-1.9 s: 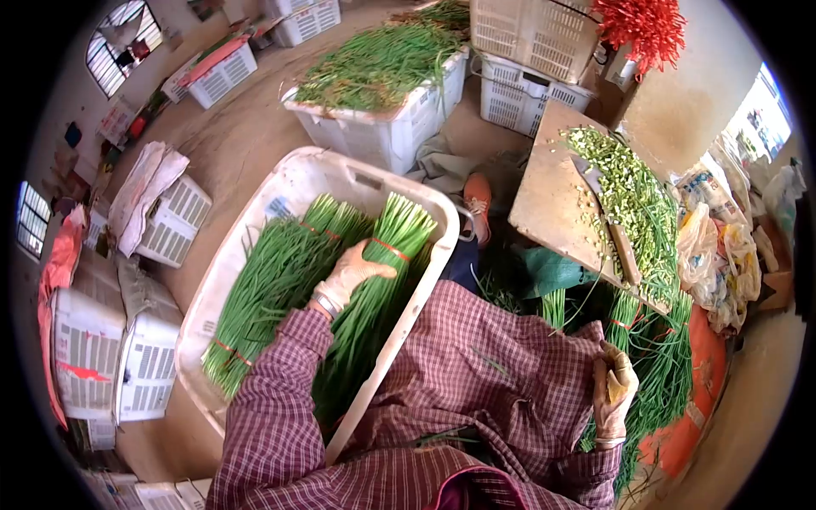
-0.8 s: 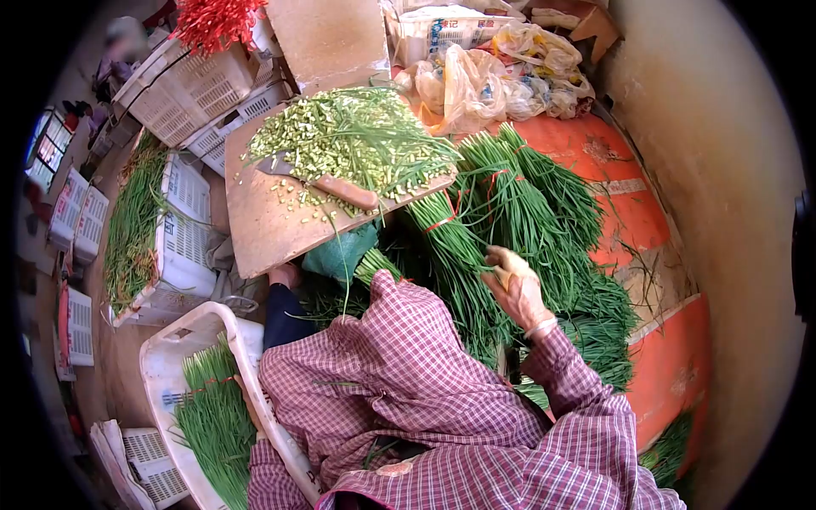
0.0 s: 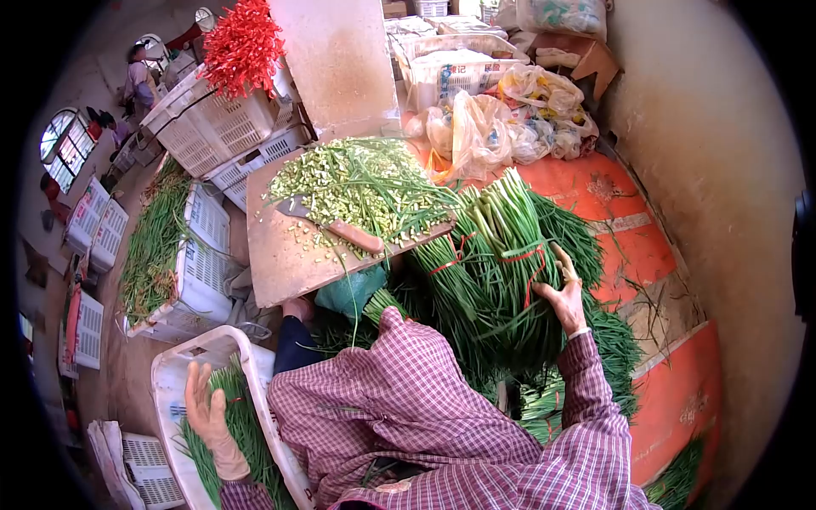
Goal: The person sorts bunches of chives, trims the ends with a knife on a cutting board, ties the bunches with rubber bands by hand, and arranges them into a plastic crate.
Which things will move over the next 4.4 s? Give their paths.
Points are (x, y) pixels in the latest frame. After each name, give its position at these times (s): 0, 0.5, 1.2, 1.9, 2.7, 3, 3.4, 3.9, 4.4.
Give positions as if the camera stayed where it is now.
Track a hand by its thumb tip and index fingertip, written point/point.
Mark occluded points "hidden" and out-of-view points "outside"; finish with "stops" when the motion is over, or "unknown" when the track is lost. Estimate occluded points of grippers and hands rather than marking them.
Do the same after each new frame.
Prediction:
chive bunch with red band and loose red tail: (525, 274) (227, 227) (217, 313) (229, 303) (238, 302) (237, 302) (233, 298) (237, 309) (213, 327)
knife with wooden handle: (326, 223) (328, 226) (330, 230) (321, 218) (321, 236) (298, 233) (318, 249) (210, 266) (210, 266)
left hand: (220, 391)/(193, 365) (139, 291)/(146, 179) (242, 280)/(235, 224) (316, 271)/(271, 209) (315, 266)/(285, 232) (313, 265)/(287, 235) (312, 261)/(287, 230) (347, 360)/(325, 324) (227, 341)/(243, 316)
right hand: (535, 288)/(553, 244) (325, 287)/(343, 189) (341, 237)/(351, 221) (366, 256)/(370, 244) (378, 267)/(385, 253) (344, 253)/(349, 246) (364, 259)/(378, 256) (302, 246)/(273, 212) (273, 339)/(243, 281)

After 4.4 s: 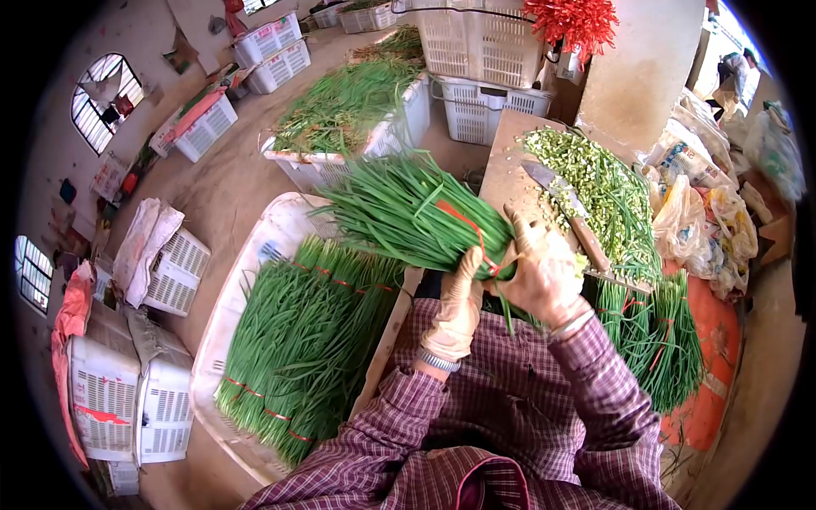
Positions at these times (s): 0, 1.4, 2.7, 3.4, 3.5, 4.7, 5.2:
chive bunch with red band and loose red tail: (440, 223) (455, 308) (480, 296) (481, 298) (479, 295) (437, 352) (456, 363)
left hand: (474, 254)/(482, 238) (441, 361)/(440, 332) (447, 384)/(457, 331) (449, 379)/(454, 340) (447, 377)/(452, 336) (431, 364)/(430, 323) (449, 375)/(440, 344)
right hand: (495, 279)/(515, 210) (562, 270)/(575, 263) (623, 250)/(629, 226) (635, 247)/(625, 233) (626, 241)/(619, 232) (460, 366)/(446, 351) (515, 406)/(509, 390)

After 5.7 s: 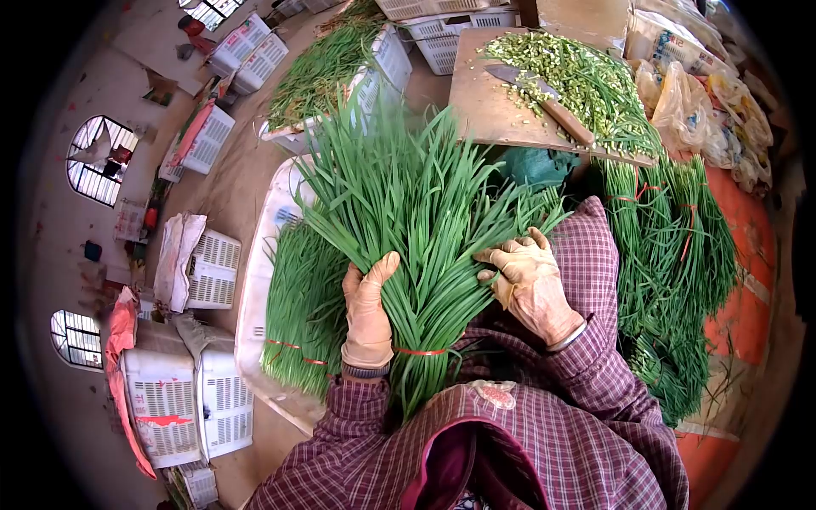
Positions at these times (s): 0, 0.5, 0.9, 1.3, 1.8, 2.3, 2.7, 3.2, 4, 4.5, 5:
chive bunch with red band and loose red tail: (418, 255) (422, 256) (419, 257) (420, 256) (427, 254) (429, 247) (427, 254) (434, 260) (422, 263) stops
left hand: (388, 258)/(380, 239) (394, 254)/(391, 235) (387, 257)/(385, 236) (392, 256)/(393, 233) (397, 257)/(398, 231) (404, 258)/(400, 236) (394, 259)/(395, 241) (405, 260)/(401, 237) (392, 260)/(389, 242) (397, 266)/(392, 244) (402, 266)/(397, 245)
right hand: (486, 275)/(482, 257) (461, 260)/(449, 248) (458, 246)/(457, 236) (459, 227)/(455, 200) (456, 231)/(463, 227) (508, 162)/(507, 153) (483, 246)/(487, 229) (520, 226)/(518, 198) (464, 283)/(461, 272) (469, 286)/(473, 272) (456, 287)/(466, 273)

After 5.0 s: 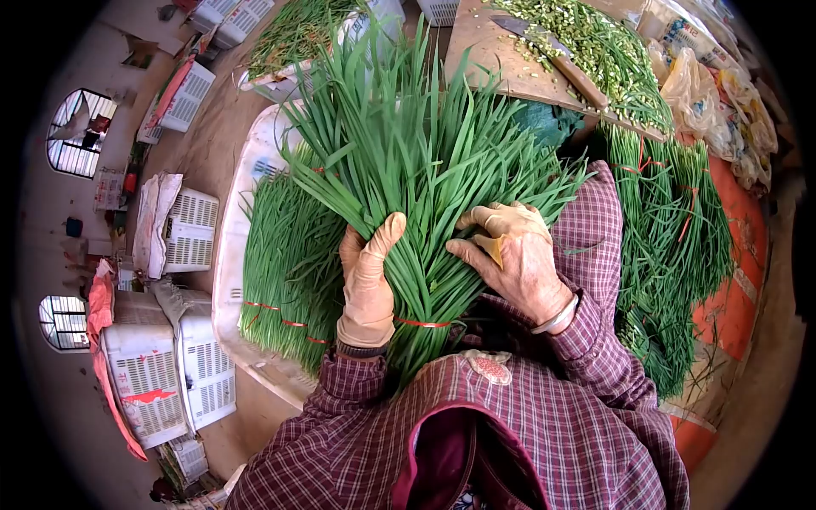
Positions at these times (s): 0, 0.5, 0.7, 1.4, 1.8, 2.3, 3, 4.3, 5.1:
right hand: (456, 248)/(468, 232) (447, 253)/(460, 243) (489, 204)/(486, 206) (439, 222)/(449, 214) (452, 215)/(458, 218) (446, 247)/(445, 247) (427, 267)/(444, 265) (434, 250)/(432, 232) (501, 207)/(506, 171)

